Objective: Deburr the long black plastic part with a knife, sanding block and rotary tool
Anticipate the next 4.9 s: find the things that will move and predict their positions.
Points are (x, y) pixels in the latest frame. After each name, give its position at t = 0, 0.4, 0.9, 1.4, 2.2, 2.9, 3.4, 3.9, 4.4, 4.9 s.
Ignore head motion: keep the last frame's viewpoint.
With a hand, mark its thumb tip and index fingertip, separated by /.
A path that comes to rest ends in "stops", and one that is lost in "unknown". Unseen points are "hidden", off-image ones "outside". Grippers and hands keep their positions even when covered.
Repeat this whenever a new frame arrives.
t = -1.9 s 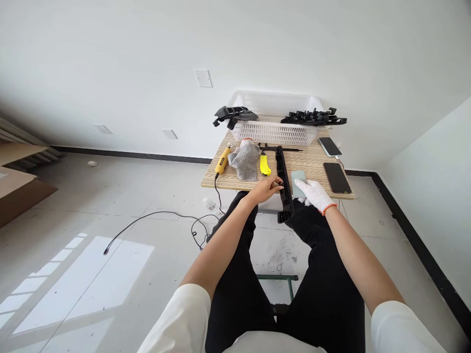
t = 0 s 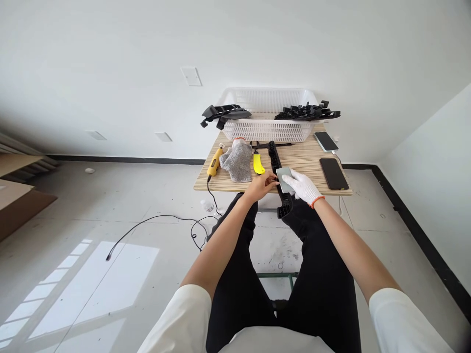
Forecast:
grey and white sanding block: (285, 179) (286, 181) (285, 179) (285, 180) (295, 178) (282, 219) (289, 207) (282, 207) (288, 207) (279, 210)
left hand: (279, 183)/(277, 179) (279, 184)/(277, 179) (279, 183)/(276, 179) (277, 183)/(276, 179) (273, 179)/(273, 174) (279, 221)/(281, 206) (280, 222)/(276, 210) (281, 219)/(277, 207) stops
right hand: (284, 176)/(283, 173) (285, 176)/(284, 175) (285, 174)/(283, 172) (285, 176)/(283, 174) (294, 174)/(296, 182) (279, 229)/(275, 213) (282, 215)/(286, 201) (280, 214)/(282, 200) (283, 214)/(287, 201) (278, 216)/(279, 202)

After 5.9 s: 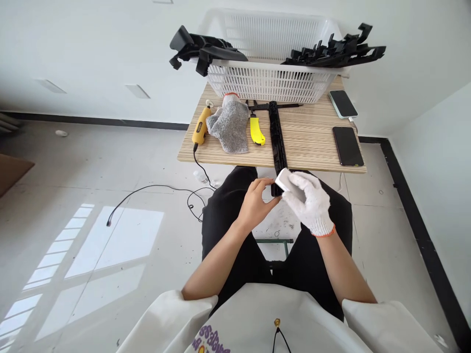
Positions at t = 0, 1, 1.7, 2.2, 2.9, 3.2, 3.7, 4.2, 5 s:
grey and white sanding block: (289, 184) (289, 183) (279, 190) (287, 184) (287, 188) (284, 187) (290, 186) (282, 186) (290, 179)
left hand: (279, 196)/(278, 183) (278, 197)/(277, 185) (279, 199)/(271, 179) (279, 199)/(268, 181) (279, 199)/(266, 181) (279, 195)/(269, 173) (276, 197)/(263, 174) (279, 196)/(268, 172) (275, 194)/(268, 174)
right hand: (286, 192)/(291, 175) (283, 193)/(287, 178) (279, 200)/(279, 185) (284, 195)/(289, 179) (284, 198)/(290, 183) (282, 196)/(286, 181) (286, 196)/(292, 181) (281, 195)/(285, 179) (286, 189)/(293, 175)

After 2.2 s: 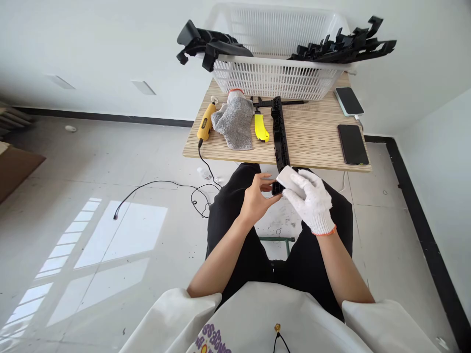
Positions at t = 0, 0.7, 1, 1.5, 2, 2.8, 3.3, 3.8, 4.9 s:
left hand: (282, 195)/(270, 177) (281, 195)/(269, 177) (282, 192)/(272, 170) (279, 193)/(266, 171) (282, 193)/(271, 169) (277, 191)/(271, 171) (278, 193)/(271, 171) (281, 192)/(277, 182) (283, 193)/(279, 182)
right hand: (286, 192)/(291, 176) (287, 195)/(292, 180) (284, 193)/(288, 177) (288, 192)/(294, 178) (284, 192)/(288, 176) (288, 186)/(296, 172) (289, 187)/(295, 173) (284, 191)/(289, 172) (309, 176)/(302, 167)

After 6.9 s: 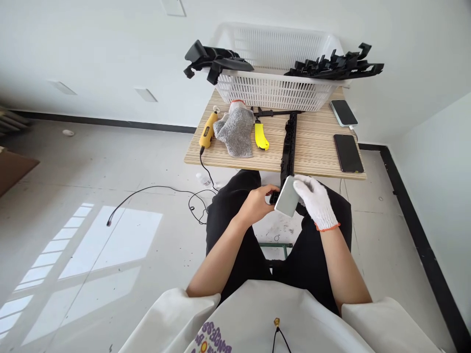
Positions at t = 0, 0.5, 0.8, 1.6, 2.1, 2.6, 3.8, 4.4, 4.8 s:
long black plastic part: (288, 155) (290, 156) (290, 157) (287, 156) (280, 163) (274, 162) (289, 167) (298, 169) (298, 170)
grey and white sanding block: (288, 196) (292, 194) (291, 195) (305, 141) (321, 126) stops
left hand: (276, 204)/(281, 192) (279, 204)/(279, 192) (280, 208)/(280, 196) (286, 202)/(278, 188) (280, 202)/(275, 191) (265, 185)/(268, 182) (275, 202)/(278, 204) (211, 148)/(193, 134) (209, 142)/(202, 133)
right hand: (296, 182)/(294, 178) (298, 181)/(298, 179) (300, 184)/(300, 183) (306, 166)/(299, 158) (286, 189)/(285, 182) (283, 183)/(283, 170) (266, 194)/(273, 183) (277, 210)/(278, 206) (282, 211)/(284, 202)

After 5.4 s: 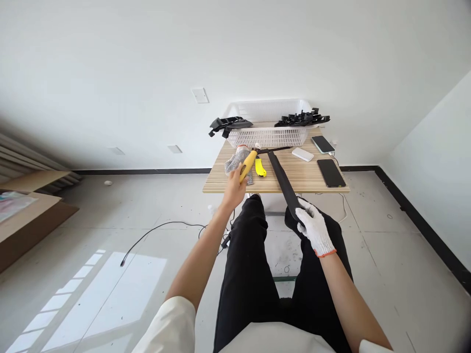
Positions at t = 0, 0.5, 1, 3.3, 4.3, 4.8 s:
long black plastic part: (285, 187) (285, 187) (286, 187) (300, 190) (303, 188) (300, 185)
yellow corded rotary tool: (247, 165) (261, 165) (263, 167) (270, 187) (273, 190) (292, 218)
left hand: (245, 178)/(242, 163) (260, 174)/(259, 162) (261, 177)/(263, 165) (268, 196)/(268, 183) (268, 202)/(271, 187) (281, 231)/(288, 213)
right hand: (296, 210)/(296, 200) (295, 206)/(294, 198) (295, 204)/(293, 199) (323, 202)/(310, 215) (335, 201)/(323, 212) (331, 196)/(321, 207)

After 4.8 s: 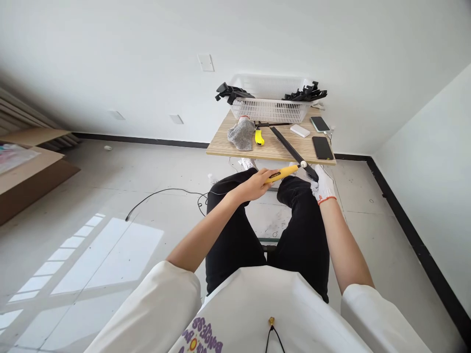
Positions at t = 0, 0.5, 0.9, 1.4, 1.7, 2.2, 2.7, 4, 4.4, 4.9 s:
long black plastic part: (293, 152) (297, 154) (300, 156) (302, 159) (303, 160) (308, 154) (306, 158) (302, 150) (299, 150) (295, 147)
yellow corded rotary tool: (283, 174) (276, 176) (258, 141) (259, 141) (261, 144) (270, 154) (264, 144) (283, 150) (289, 157) (287, 158)
left hand: (272, 182)/(280, 170) (267, 185)/(277, 173) (254, 151)/(257, 138) (255, 149)/(259, 138) (257, 152)/(262, 141) (262, 162)/(270, 152) (257, 157)/(262, 144) (272, 161)/(283, 151) (279, 167)/(290, 157) (274, 169)/(285, 157)

